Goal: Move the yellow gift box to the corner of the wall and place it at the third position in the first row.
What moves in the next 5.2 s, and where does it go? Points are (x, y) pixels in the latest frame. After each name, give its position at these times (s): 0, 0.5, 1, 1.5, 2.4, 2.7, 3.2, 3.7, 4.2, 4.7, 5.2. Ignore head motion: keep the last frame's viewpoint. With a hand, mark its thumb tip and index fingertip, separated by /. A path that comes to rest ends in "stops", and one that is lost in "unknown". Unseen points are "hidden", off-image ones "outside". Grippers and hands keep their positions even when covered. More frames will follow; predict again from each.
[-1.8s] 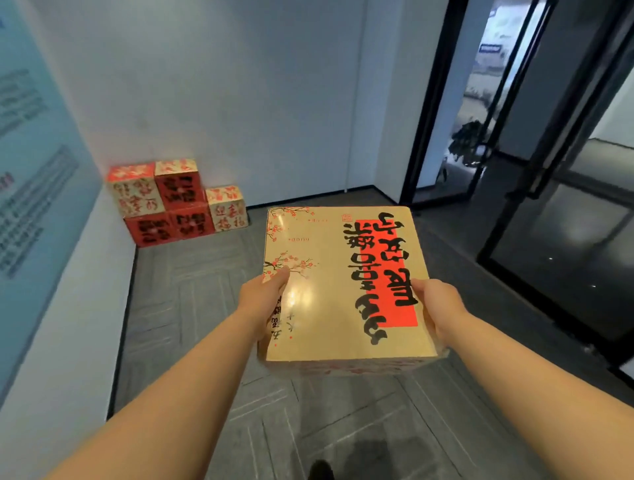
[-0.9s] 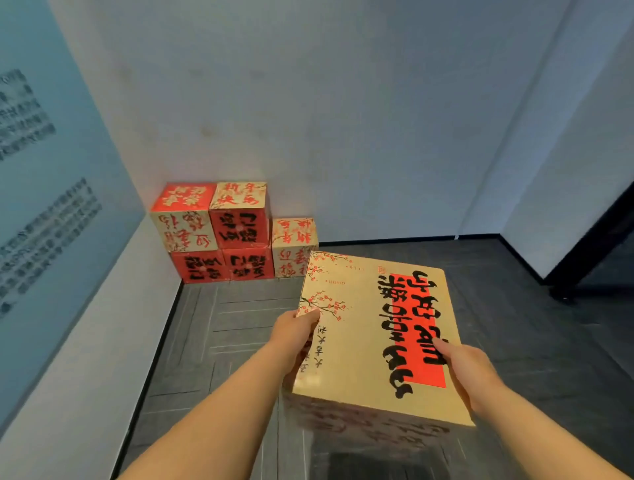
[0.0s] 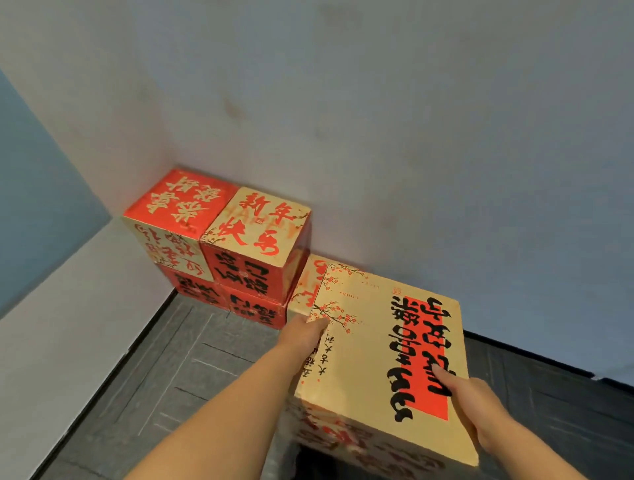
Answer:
yellow gift box with black calligraphy: (381, 366) (358, 252) (344, 252) (342, 249) (341, 253) (341, 255) (341, 255) (341, 256) (342, 257) (334, 258) (334, 258)
left hand: (329, 316)/(311, 320) (322, 234)/(310, 232) (279, 252)/(266, 252) (268, 254)/(271, 262) (266, 257)/(270, 264) (266, 257)/(271, 263) (268, 254)/(271, 262) (265, 259)/(269, 266) (269, 252)/(274, 262) (267, 239)/(269, 248) (251, 241)/(255, 247)
right hand: (431, 367)/(428, 380) (376, 268)/(380, 273) (364, 263)/(371, 265) (359, 263)/(362, 264) (359, 267)/(359, 270) (358, 267)/(360, 272) (358, 265)/(362, 273) (359, 267)/(359, 271) (366, 266)/(364, 269) (365, 243)/(370, 243) (347, 226)/(357, 224)

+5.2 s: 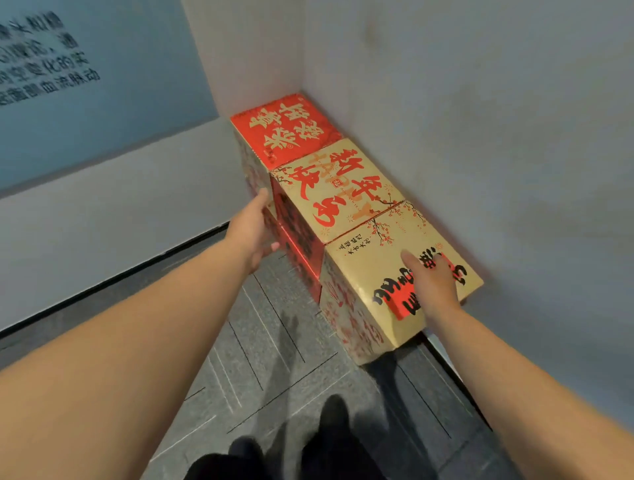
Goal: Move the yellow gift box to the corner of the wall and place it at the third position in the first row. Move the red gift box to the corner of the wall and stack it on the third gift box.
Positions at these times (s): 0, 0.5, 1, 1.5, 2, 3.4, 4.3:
right hand: (401, 242)/(428, 248) outside unknown

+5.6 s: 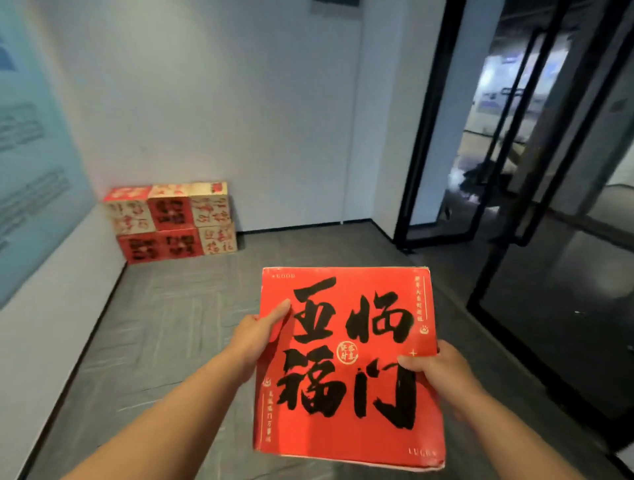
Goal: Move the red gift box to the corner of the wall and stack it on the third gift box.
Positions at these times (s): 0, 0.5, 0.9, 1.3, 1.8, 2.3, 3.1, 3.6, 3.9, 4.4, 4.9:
red gift box with black calligraphy and yellow side: (348, 364) (193, 273) (191, 227) (170, 195) (156, 168) (133, 167) (125, 173) (122, 175) (122, 175) (122, 176) (120, 170)
left hand: (291, 305)/(294, 324) (117, 221)/(142, 234) (134, 191)/(149, 202) (126, 165)/(136, 175) (123, 156)/(126, 159) (102, 153)/(105, 155) (93, 157)/(97, 168) (89, 164)/(94, 167) (89, 165)/(94, 169) (90, 162)/(95, 169) (87, 150)/(92, 154)
right hand: (396, 369)/(402, 354) (239, 242)/(234, 242) (210, 186)/(205, 198) (187, 158)/(183, 172) (166, 144)/(163, 149) (145, 150)/(145, 154) (132, 156)/(133, 160) stops

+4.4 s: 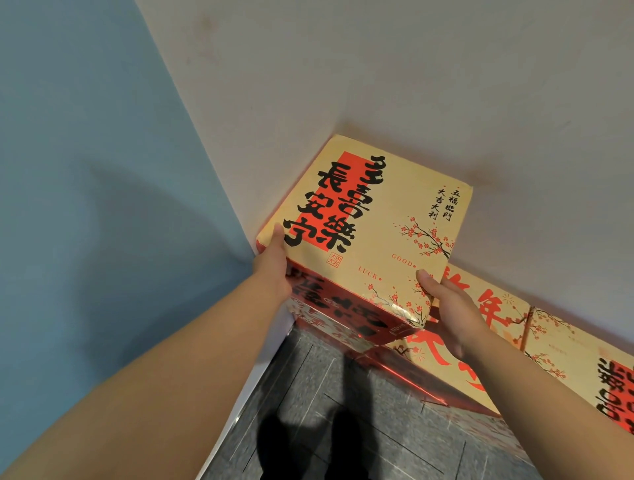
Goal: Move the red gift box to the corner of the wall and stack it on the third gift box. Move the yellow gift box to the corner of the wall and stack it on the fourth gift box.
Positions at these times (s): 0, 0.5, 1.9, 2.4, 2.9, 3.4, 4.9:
left hand: (285, 225)/(293, 240) (284, 205)/(299, 220) (308, 241)/(290, 229) (305, 250)/(285, 235) (304, 258)/(284, 237) (307, 251)/(289, 227) unknown
right hand: (418, 274)/(414, 274) (420, 275)/(423, 283) (405, 296)/(410, 289) (403, 303)/(406, 295) (405, 303)/(412, 294) (404, 297)/(413, 290) unknown

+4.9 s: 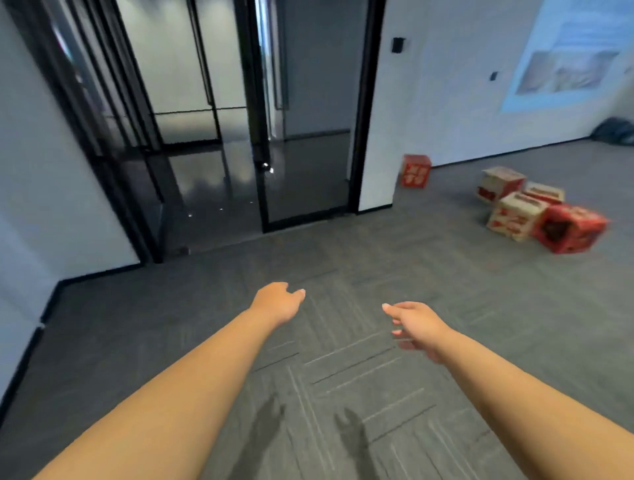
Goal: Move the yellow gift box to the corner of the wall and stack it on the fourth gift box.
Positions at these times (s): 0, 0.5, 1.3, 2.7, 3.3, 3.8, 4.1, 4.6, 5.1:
yellow gift box with black calligraphy: (517, 216) (517, 216) (517, 216) (517, 216) (535, 184) (606, 140) (596, 144) (488, 159) (445, 200)
left hand: (304, 287)/(285, 281) (447, 215)/(434, 214) (513, 161)/(505, 164) (519, 197)/(502, 193) (533, 164)/(528, 169) (598, 115)/(592, 129) (605, 120)/(598, 133) (519, 140)/(512, 146) (489, 177)/(483, 192)
right hand: (380, 305)/(386, 308) (512, 248)/(513, 258) (556, 178)/(554, 186) (540, 202)/(549, 212) (555, 173)/(554, 181) (605, 130)/(602, 141) (579, 130)/(575, 138) (475, 136)/(463, 150) (434, 170)/(425, 179)

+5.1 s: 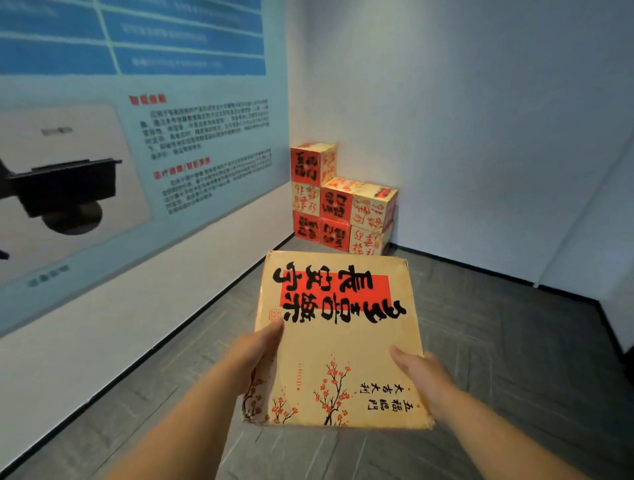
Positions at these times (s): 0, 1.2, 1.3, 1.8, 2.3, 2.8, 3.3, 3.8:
yellow gift box with black calligraphy: (337, 338) (335, 178) (340, 174) (352, 163) stops
left hand: (286, 321)/(286, 347) (313, 164)/(314, 164) (319, 160)/(319, 159) (336, 147)/(333, 147) (330, 147)/(329, 146) (328, 147)/(325, 146) (311, 148)/(303, 157) (313, 149)/(307, 159)
right hand: (386, 347)/(392, 352) (346, 166)/(348, 168) (349, 162)/(351, 165) (359, 151)/(362, 155) (353, 151)/(356, 154) stops

